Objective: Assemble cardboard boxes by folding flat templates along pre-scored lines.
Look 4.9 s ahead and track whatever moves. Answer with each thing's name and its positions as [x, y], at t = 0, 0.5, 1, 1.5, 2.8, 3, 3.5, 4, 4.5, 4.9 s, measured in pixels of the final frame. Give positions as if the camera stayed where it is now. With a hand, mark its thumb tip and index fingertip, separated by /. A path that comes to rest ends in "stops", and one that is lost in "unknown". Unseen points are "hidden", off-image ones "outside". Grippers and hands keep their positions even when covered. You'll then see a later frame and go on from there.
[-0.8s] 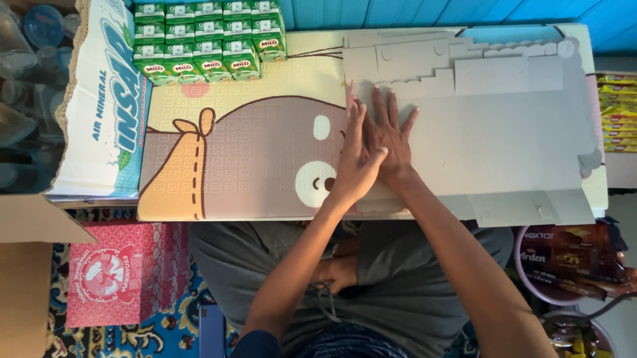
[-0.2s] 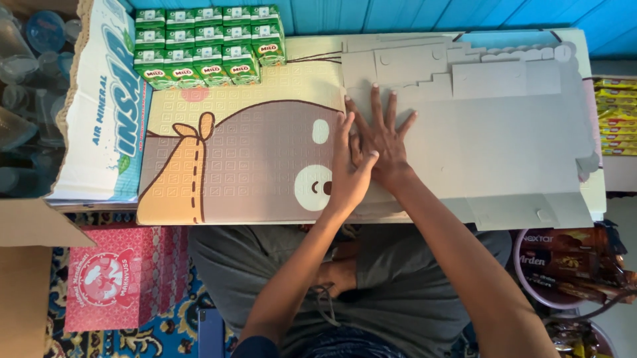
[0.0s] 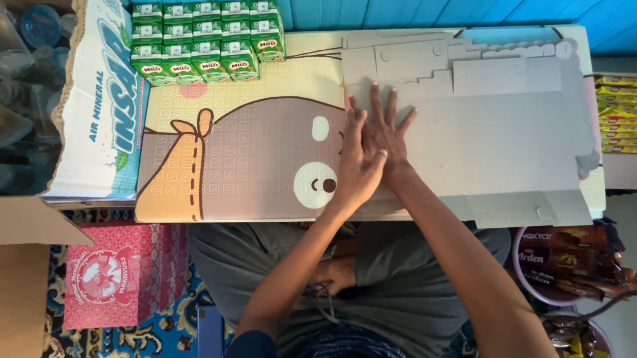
flat grey cardboard box template: [466, 145] [464, 144] [463, 149] [458, 144] [458, 139] [457, 139] [455, 135] stops
left hand: [384, 148]/[365, 107] [358, 150]/[335, 117] [360, 217]/[341, 171] [358, 213]/[337, 167] [363, 163]/[339, 129] [377, 164]/[352, 126] [377, 158]/[352, 120] [363, 103]/[346, 83] [371, 102]/[342, 69] [379, 95]/[348, 64]
right hand: [356, 132]/[349, 97] [351, 132]/[347, 97] [353, 136]/[354, 103] [347, 153]/[344, 123] [349, 130]/[351, 96] [345, 132]/[347, 95] [344, 128]/[345, 93] [345, 130]/[346, 94] stops

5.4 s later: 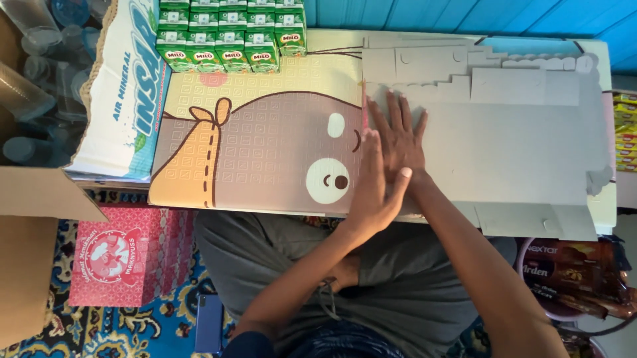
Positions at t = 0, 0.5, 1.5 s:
left hand: [409, 172]/[374, 132] [390, 180]/[365, 140] [366, 213]/[358, 171]

